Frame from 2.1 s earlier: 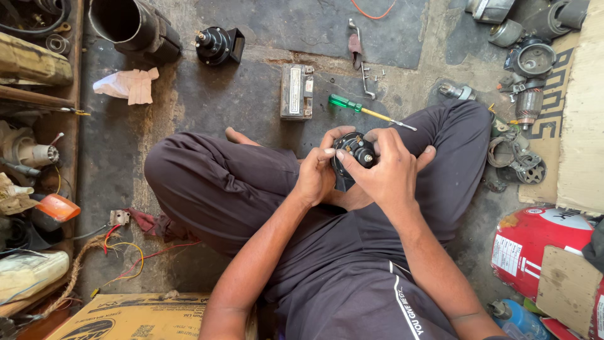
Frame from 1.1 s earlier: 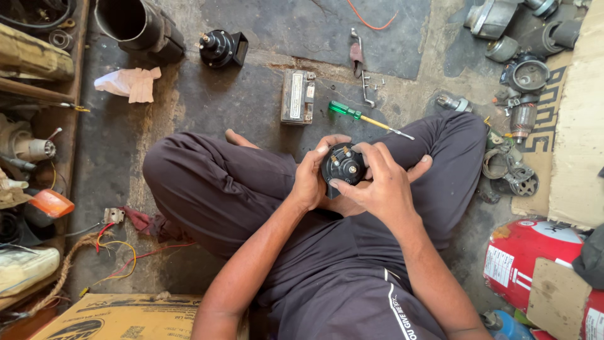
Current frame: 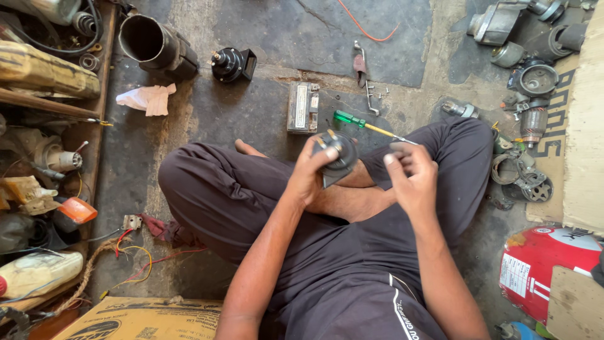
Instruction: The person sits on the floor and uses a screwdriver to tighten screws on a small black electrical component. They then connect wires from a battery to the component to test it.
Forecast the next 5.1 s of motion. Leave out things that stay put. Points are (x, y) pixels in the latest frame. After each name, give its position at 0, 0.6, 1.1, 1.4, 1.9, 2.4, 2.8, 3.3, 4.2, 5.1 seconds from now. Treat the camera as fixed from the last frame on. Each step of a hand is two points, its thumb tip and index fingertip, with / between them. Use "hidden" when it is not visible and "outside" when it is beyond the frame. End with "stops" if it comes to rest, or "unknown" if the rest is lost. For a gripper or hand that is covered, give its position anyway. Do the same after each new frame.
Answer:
black round horn: (336, 155) (333, 156) (333, 155) (335, 155) (337, 155) (344, 161) (351, 168) (351, 166) (328, 148) (326, 142)
small silver screw: (387, 92) (387, 92) (387, 92) (388, 87) (357, 144) (366, 152) (369, 156) (369, 154) hidden hidden
small silver screw: (380, 95) (380, 95) (380, 95) (380, 95) (380, 95) (380, 95) (380, 95) (380, 95) (377, 95) (341, 163)
left hand: (332, 152)/(333, 136) (333, 156)/(334, 134) (333, 156)/(334, 133) (334, 164)/(335, 131) (344, 169)/(339, 135) (353, 179)/(346, 140) (362, 184)/(354, 146) (362, 182)/(355, 144) (324, 151)/(321, 128) (329, 150)/(307, 138)
right hand: (389, 159)/(393, 147) (387, 144)/(385, 136) (393, 99)/(391, 95) (387, 90)/(387, 85) (366, 150)/(365, 144) (365, 155)/(365, 149) (373, 157)/(368, 157) (371, 154)/(369, 156) (382, 99)/(378, 97) (345, 166)/(345, 161)

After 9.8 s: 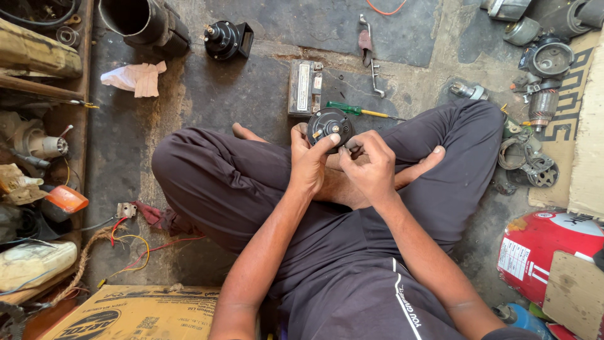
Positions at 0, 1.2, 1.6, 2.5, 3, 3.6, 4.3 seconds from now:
black round horn: (330, 129) (335, 136) (333, 135) (336, 136) (336, 137) (336, 138) (345, 139)
left hand: (333, 137)/(313, 126) (325, 140)/(321, 114) (331, 140)/(319, 115) (337, 141)/(321, 117) (337, 141)/(321, 116) (338, 142)/(323, 117) (345, 146)/(334, 116)
right hand: (343, 149)/(351, 144) (378, 66)/(380, 62) (381, 115)/(379, 109) (356, 145)/(360, 139) (358, 146)/(361, 139) (356, 148)/(360, 139) (388, 88)/(388, 83)

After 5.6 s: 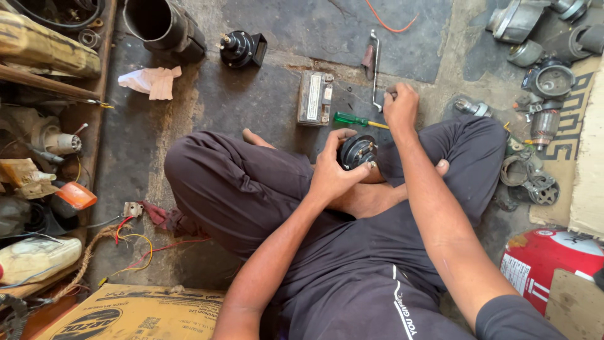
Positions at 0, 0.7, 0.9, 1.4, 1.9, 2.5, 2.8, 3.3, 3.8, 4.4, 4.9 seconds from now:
green-handled screwdriver: (369, 123) (369, 123) (369, 123) (369, 123) (369, 123) (369, 123) (369, 123) (369, 123) (369, 123) (378, 122) (520, 110)
left hand: (368, 165)/(352, 133) (371, 169)/(360, 138) (371, 171)/(360, 139) (369, 170)/(359, 140) (364, 171)/(364, 140) (369, 173)/(366, 140) (368, 171)/(364, 138) (372, 170)/(366, 141) (370, 173)/(365, 141) (342, 148)/(352, 127) (363, 163)/(364, 136)
right hand: (388, 94)/(390, 92) (372, 152)/(373, 146) (372, 155)/(373, 149) (371, 152)/(372, 147) (371, 157)/(372, 149) (371, 155)/(375, 152) (373, 153)/(375, 148) (375, 152)/(376, 150) (375, 154)/(375, 152) (373, 125)/(372, 115) (520, 112)/(531, 105)

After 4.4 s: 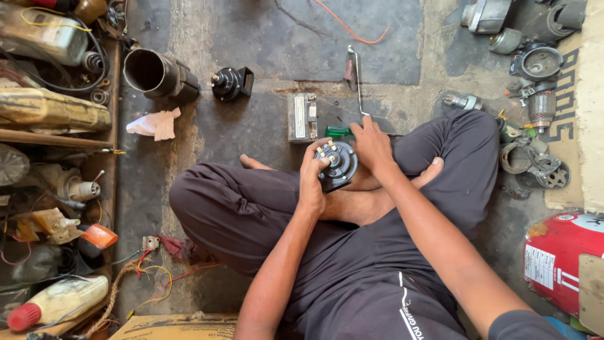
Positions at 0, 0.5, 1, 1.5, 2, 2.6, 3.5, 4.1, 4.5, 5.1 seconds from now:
black round horn: (337, 164) (346, 169) (347, 173) (349, 176) (350, 177) (346, 171) (354, 169) (360, 167) stops
green-handled screwdriver: (359, 132) (479, 104) (447, 122) (396, 168) (391, 169) (407, 174) (408, 195) (413, 195) stops
left hand: (322, 161)/(330, 141) (344, 172)/(342, 148) (347, 179)/(346, 152) (350, 181)/(353, 155) (351, 181)/(353, 157) (353, 177)/(343, 149) (367, 178)/(354, 153) (368, 179)/(359, 150) (370, 178)/(362, 150) (372, 179)/(364, 149)
right hand: (355, 136)/(352, 127) (481, 106)/(490, 98) (450, 123)/(461, 117) (398, 173)/(406, 158) (395, 172)/(403, 156) (436, 185)/(456, 169) (424, 217)/(433, 203) (428, 193)/(417, 208) (421, 201)/(409, 208) (422, 215)/(429, 199)

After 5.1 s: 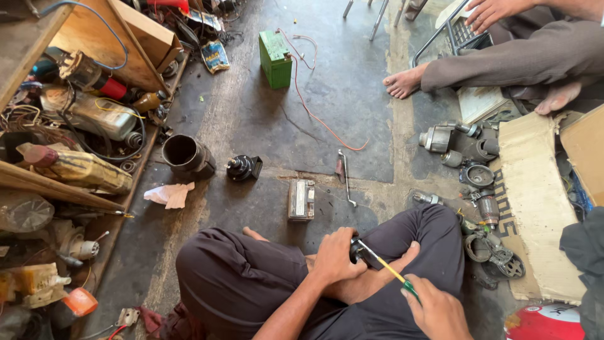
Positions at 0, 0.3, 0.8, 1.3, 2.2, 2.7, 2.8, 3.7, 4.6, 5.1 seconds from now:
black round horn: (354, 249) (355, 249) (359, 251) (360, 250) (358, 254) (345, 256) stops
green-handled screwdriver: (402, 280) (397, 281) (402, 283) (400, 288) (395, 285) (419, 282) (418, 280) (393, 253) (384, 243) (383, 246)
left hand: (362, 261)/(354, 234) (364, 261)/(355, 233) (365, 263)/(358, 236) (363, 264)/(359, 238) (364, 265)/(357, 238) (344, 240)/(346, 238) stops
right hand: (410, 296)/(414, 281) (406, 284)/(393, 292) (405, 283)/(403, 273) (402, 297)/(405, 287) (400, 292)/(396, 294) (435, 287)/(446, 266) (433, 280)/(449, 256) (415, 251)/(421, 226) (399, 235)/(399, 212) (392, 228)/(396, 212)

